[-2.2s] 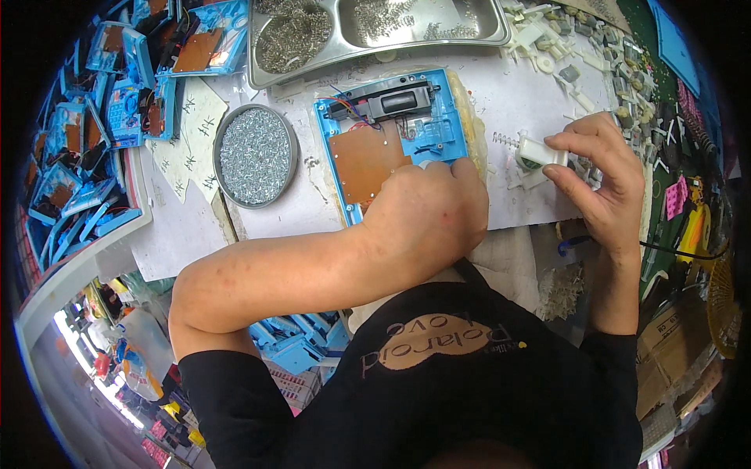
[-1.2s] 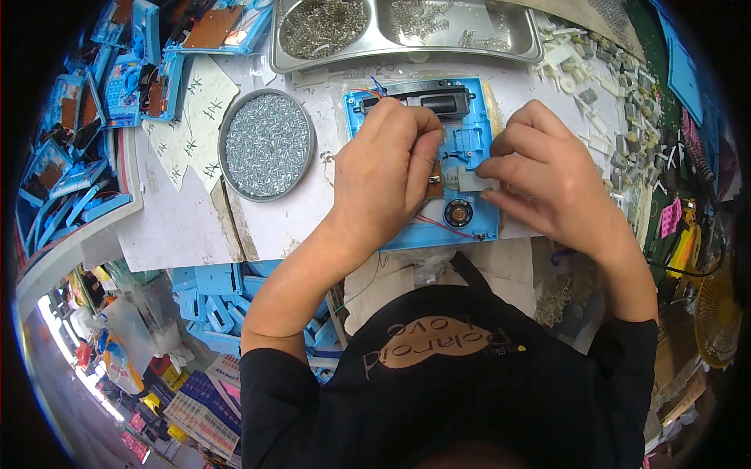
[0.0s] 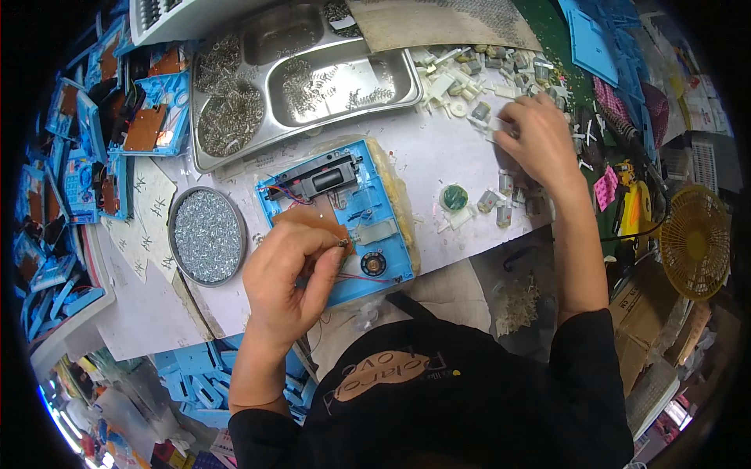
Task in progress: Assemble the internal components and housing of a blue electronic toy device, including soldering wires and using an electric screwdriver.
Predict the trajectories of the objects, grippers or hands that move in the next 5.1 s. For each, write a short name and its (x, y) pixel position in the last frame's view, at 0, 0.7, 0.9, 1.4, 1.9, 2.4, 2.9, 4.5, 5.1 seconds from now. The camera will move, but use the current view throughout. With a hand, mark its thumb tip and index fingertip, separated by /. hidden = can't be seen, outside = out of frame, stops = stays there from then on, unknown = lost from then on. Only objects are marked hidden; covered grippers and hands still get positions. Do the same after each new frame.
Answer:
small grey motor: hidden hidden (473, 109) (483, 125) (498, 151) (511, 171) (483, 165) (403, 258) (395, 275)
white plastic latch with stem: hidden (437, 168) (413, 150) stops
left hand: (337, 251)/(332, 242) (392, 206)/(386, 185) (377, 176)/(368, 162) (441, 155)/(426, 150) (487, 145)/(479, 148) (452, 13)/(434, 8) (488, 7)/(482, 4) (380, 273)/(379, 261) (377, 282)/(371, 274)
right hand: (504, 131)/(509, 120) (500, 133)/(493, 117) (487, 107)/(489, 92) (434, 174)/(431, 130) (502, 165)/(514, 153) (530, 179)/(521, 148) (491, 176)/(499, 177) (403, 267)/(389, 219) (405, 290)/(402, 270)

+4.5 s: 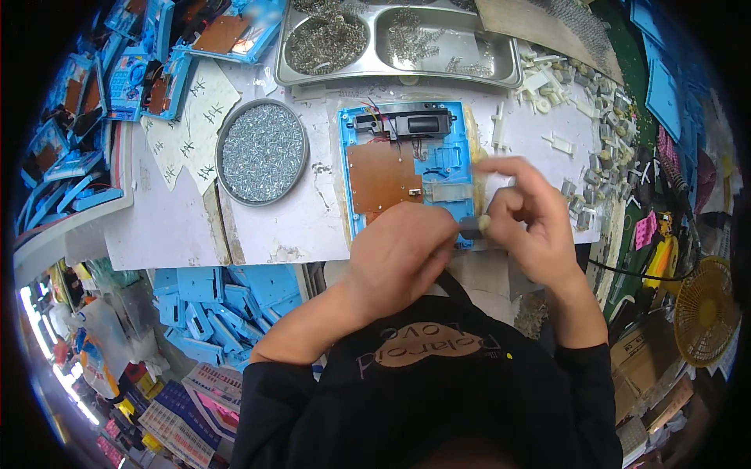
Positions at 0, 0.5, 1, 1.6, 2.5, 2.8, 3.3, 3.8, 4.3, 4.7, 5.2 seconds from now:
small grey motor: (472, 226) (461, 241) (491, 202) (450, 160) (454, 164) (454, 164) (457, 167) (455, 166) (452, 165) stops
left hand: (442, 236)/(452, 220) (437, 244)/(438, 232) (439, 223)/(435, 190) (425, 244)/(444, 221) (360, 175)/(362, 161) (358, 160)/(360, 146) (362, 167)/(368, 152) (368, 170)/(374, 156) (367, 173)/(370, 159) (355, 160)/(359, 147) (361, 144)/(363, 128)
right hand: (467, 236)/(468, 185) (465, 258)/(476, 235) (500, 214)/(503, 192) (459, 171)/(462, 147) (466, 175)/(465, 153) (468, 177)/(464, 153) (467, 180)/(466, 155) (472, 176)/(465, 153) (470, 176)/(463, 153) (469, 175)/(469, 140) (402, 171)/(395, 156)

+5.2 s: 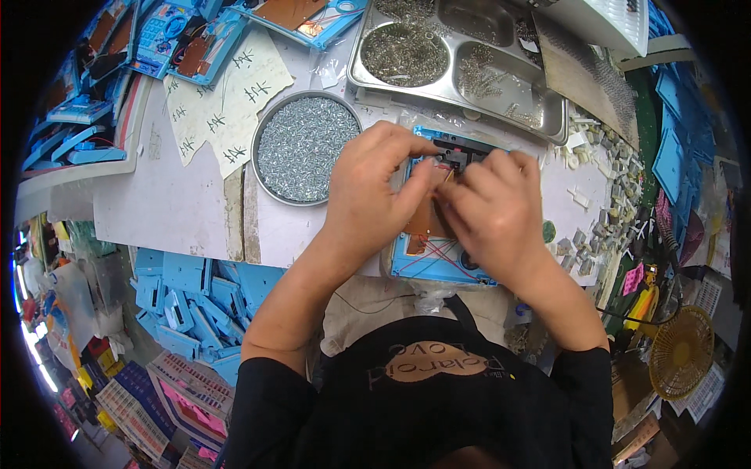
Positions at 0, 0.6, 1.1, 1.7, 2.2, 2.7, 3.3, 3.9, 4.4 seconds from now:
black soldering iron: hidden hidden hidden hidden hidden hidden hidden (607, 244) (559, 272)
left hand: (423, 166)/(429, 151) (456, 193)/(458, 179) (459, 186)/(465, 176) (474, 206)/(485, 198) (468, 207)/(485, 197) (465, 213)/(487, 203) (459, 215)/(486, 202) (473, 205)/(492, 198) (471, 215)/(491, 207)
right hand: (453, 200)/(454, 185) (482, 197)/(488, 188) (484, 201)/(491, 195) (537, 259)/(547, 236) (657, 289)/(651, 279) (667, 282)/(665, 279) (667, 329)/(665, 324) (627, 287)/(621, 254) (550, 284)/(571, 274)

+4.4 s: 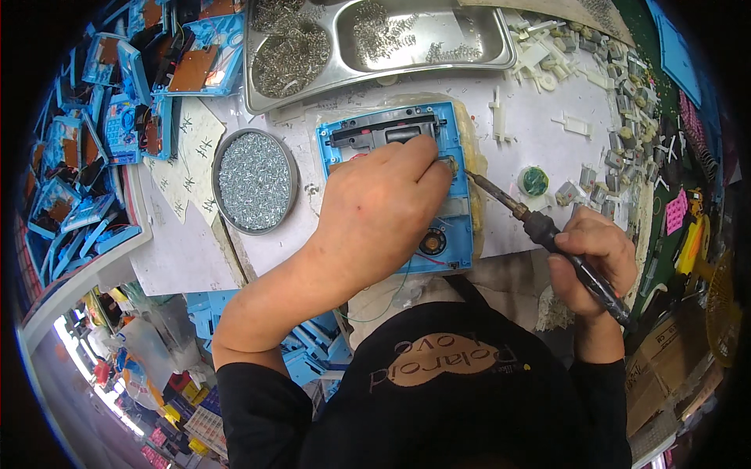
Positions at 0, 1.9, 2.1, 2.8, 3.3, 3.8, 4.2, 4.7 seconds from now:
black soldering iron: (549, 237) (558, 225) (560, 225) (558, 223) (546, 158) (493, 144) (488, 121) (474, 121)
left hand: (422, 192)/(437, 177) (426, 190)/(435, 176) (427, 190)/(435, 178) (422, 183)/(432, 172) (357, 179)/(354, 169) (406, 192)/(417, 178) (414, 173)/(413, 159) (415, 178)/(423, 165)
right hand: (542, 253)/(564, 238) (552, 248)/(570, 229) (553, 247)/(570, 227) (553, 246)/(569, 227) (542, 195)/(546, 142) (476, 182)/(488, 130) (468, 174)/(474, 111) (462, 166)/(461, 115)

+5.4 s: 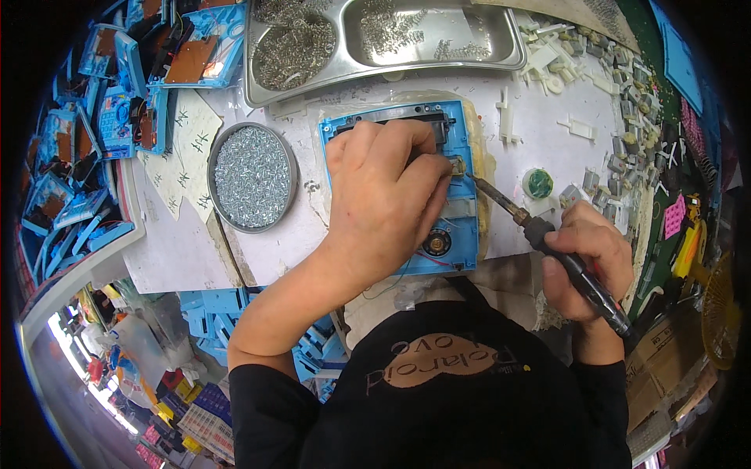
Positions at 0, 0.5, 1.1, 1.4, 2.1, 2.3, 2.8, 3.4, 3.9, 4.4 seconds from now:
black soldering iron: (548, 240) (543, 241) (547, 239) (556, 235) (555, 234) (557, 233) (558, 230) (551, 227) (546, 224) (542, 226)
right hand: (541, 255)/(553, 234) (536, 250)/(546, 235) (539, 253)/(550, 235) (548, 255)/(560, 229) (546, 252)/(561, 228) (548, 250)/(561, 229) (550, 249)/(563, 223) (544, 242)/(555, 221) (539, 239)/(550, 219) (536, 242)/(542, 225)

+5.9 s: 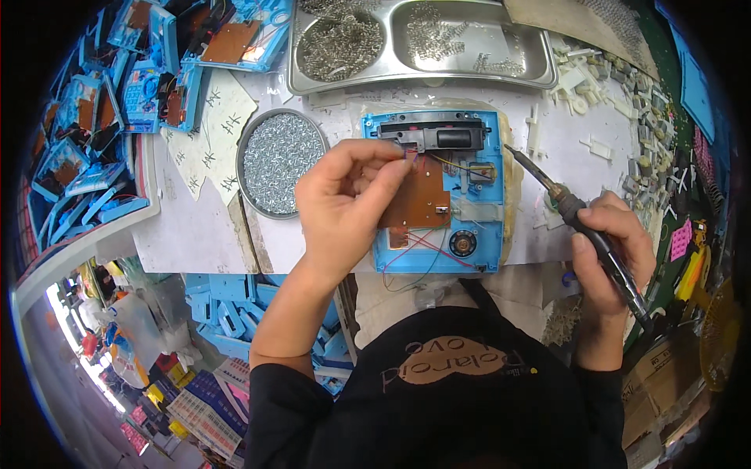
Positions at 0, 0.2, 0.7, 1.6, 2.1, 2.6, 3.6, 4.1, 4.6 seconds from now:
black soldering iron: (578, 218) (586, 213) (550, 222) (535, 153) (507, 134) (524, 139) (531, 227) (533, 231) (539, 227)
left hand: (401, 173)/(401, 163) (415, 164)/(412, 151) (432, 168)/(431, 162) (458, 215)/(475, 202) (456, 186)/(450, 164) (444, 178)/(440, 169) (434, 162)/(426, 161) stops
right hand: (574, 239)/(588, 211) (575, 233)/(590, 207) (541, 242)/(554, 216) (529, 196)/(537, 139) (492, 185)/(500, 125) (503, 187)/(518, 137) (524, 238)/(525, 229) (525, 242)/(525, 234) (534, 241)/(536, 228)

